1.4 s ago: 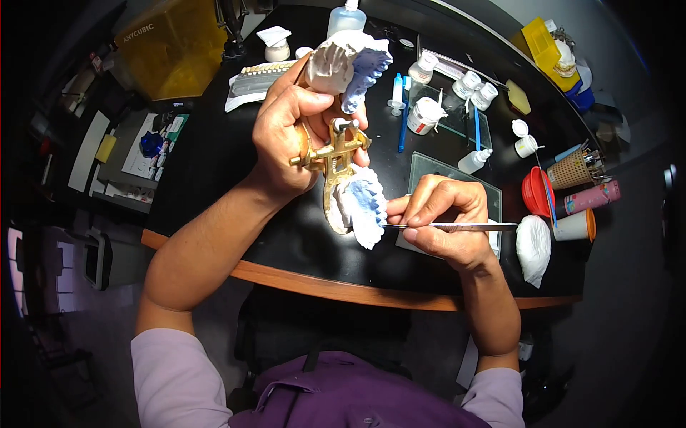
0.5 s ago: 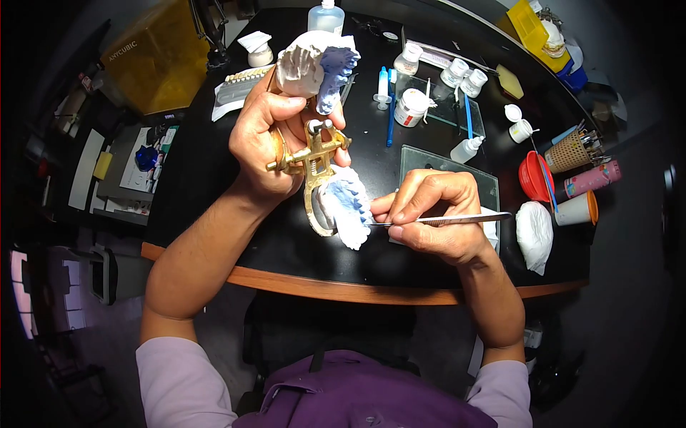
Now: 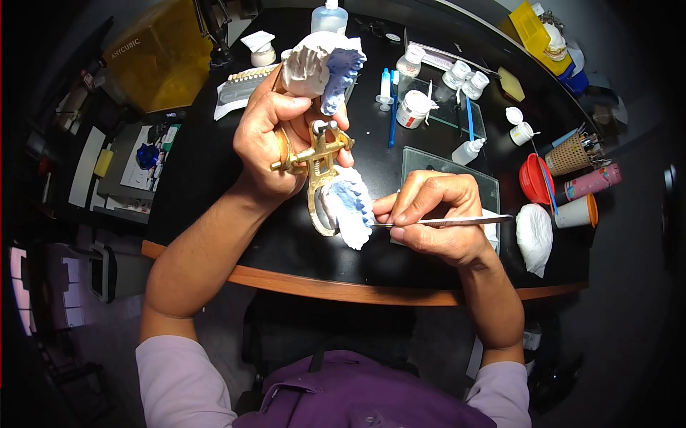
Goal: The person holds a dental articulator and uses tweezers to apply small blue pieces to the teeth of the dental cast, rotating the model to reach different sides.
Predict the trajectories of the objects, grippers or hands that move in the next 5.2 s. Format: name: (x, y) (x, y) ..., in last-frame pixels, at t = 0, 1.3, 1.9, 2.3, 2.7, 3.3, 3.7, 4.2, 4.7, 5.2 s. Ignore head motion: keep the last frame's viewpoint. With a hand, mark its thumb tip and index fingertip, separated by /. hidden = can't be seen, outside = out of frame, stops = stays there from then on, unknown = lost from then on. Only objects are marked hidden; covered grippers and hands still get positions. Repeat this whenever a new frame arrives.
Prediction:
slim metal tweezer-like tool: (445, 221) (443, 220) (444, 218) (445, 220) (445, 219) (445, 215) (440, 221) (432, 224) stops
left hand: (290, 98)/(330, 71) (291, 97)/(331, 70) (283, 95)/(321, 63) (283, 96)/(321, 65) (282, 94)/(321, 66) (298, 94)/(326, 76) (310, 107)/(334, 81) (317, 119)/(336, 73) (308, 106)/(329, 73) (305, 101)/(329, 77)
right hand: (395, 233)/(405, 228) (395, 230)/(404, 225) (396, 226)/(406, 221) (398, 226)/(412, 221) (398, 223)/(411, 220) (398, 212)/(409, 209) (394, 203)/(404, 202) (387, 203)/(395, 205) stops

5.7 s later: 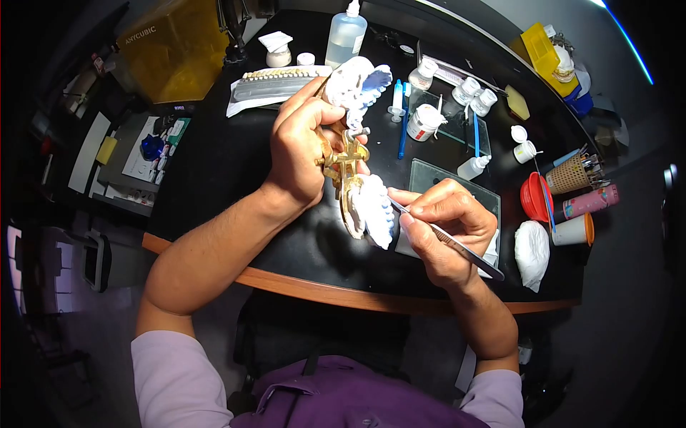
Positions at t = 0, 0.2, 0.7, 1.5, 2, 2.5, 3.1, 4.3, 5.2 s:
brass dental articulator with plaster casts: (347, 157) (350, 163) (349, 177) (348, 176) (351, 183) (349, 184) (352, 191) (362, 186) (346, 156)
slim metal tweezer-like tool: (447, 239) (447, 237) (456, 248) (455, 249) (456, 242) (455, 246) (452, 241) (467, 230) (458, 235)
left hand: (330, 111)/(356, 94) (332, 112)/(360, 98) (323, 123)/(364, 84) (331, 120)/(372, 100) (335, 126)/(381, 105) (338, 124)/(383, 110) (343, 130)/(392, 117) (353, 130)/(400, 134) (328, 103)/(355, 100)
right hand: (405, 220)/(414, 215) (408, 218)/(417, 213) (417, 230)/(426, 231) (412, 235)/(423, 237) (412, 239)/(424, 240) (414, 244)/(426, 244) (410, 249)/(425, 246) (434, 229)/(443, 225) (418, 222)/(425, 223)

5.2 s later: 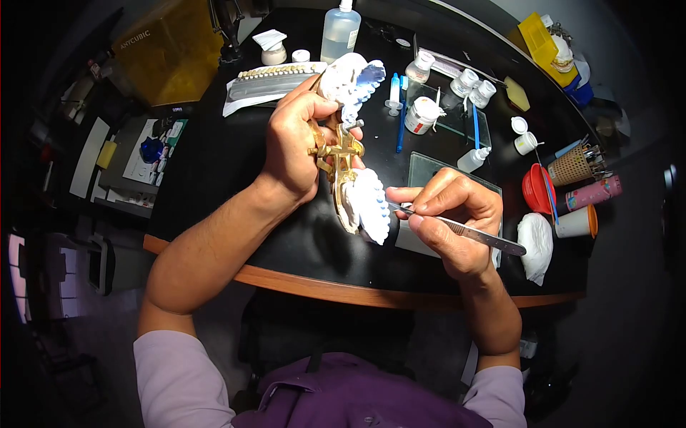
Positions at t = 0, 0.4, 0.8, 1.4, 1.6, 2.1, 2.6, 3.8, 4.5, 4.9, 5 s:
brass dental articulator with plaster casts: (342, 151) (335, 145) (327, 144) (326, 143) (325, 142) (324, 146) (325, 150) (322, 143) stops
left hand: (321, 98)/(349, 94) (310, 96)/(342, 78) (288, 90)/(336, 76) unknown
right hand: (416, 216)/(423, 217) (418, 215)/(425, 215) (416, 225)/(425, 225) (408, 227)/(420, 226) (406, 225)/(417, 226) (402, 225)/(411, 226) (401, 224)/(410, 225) stops

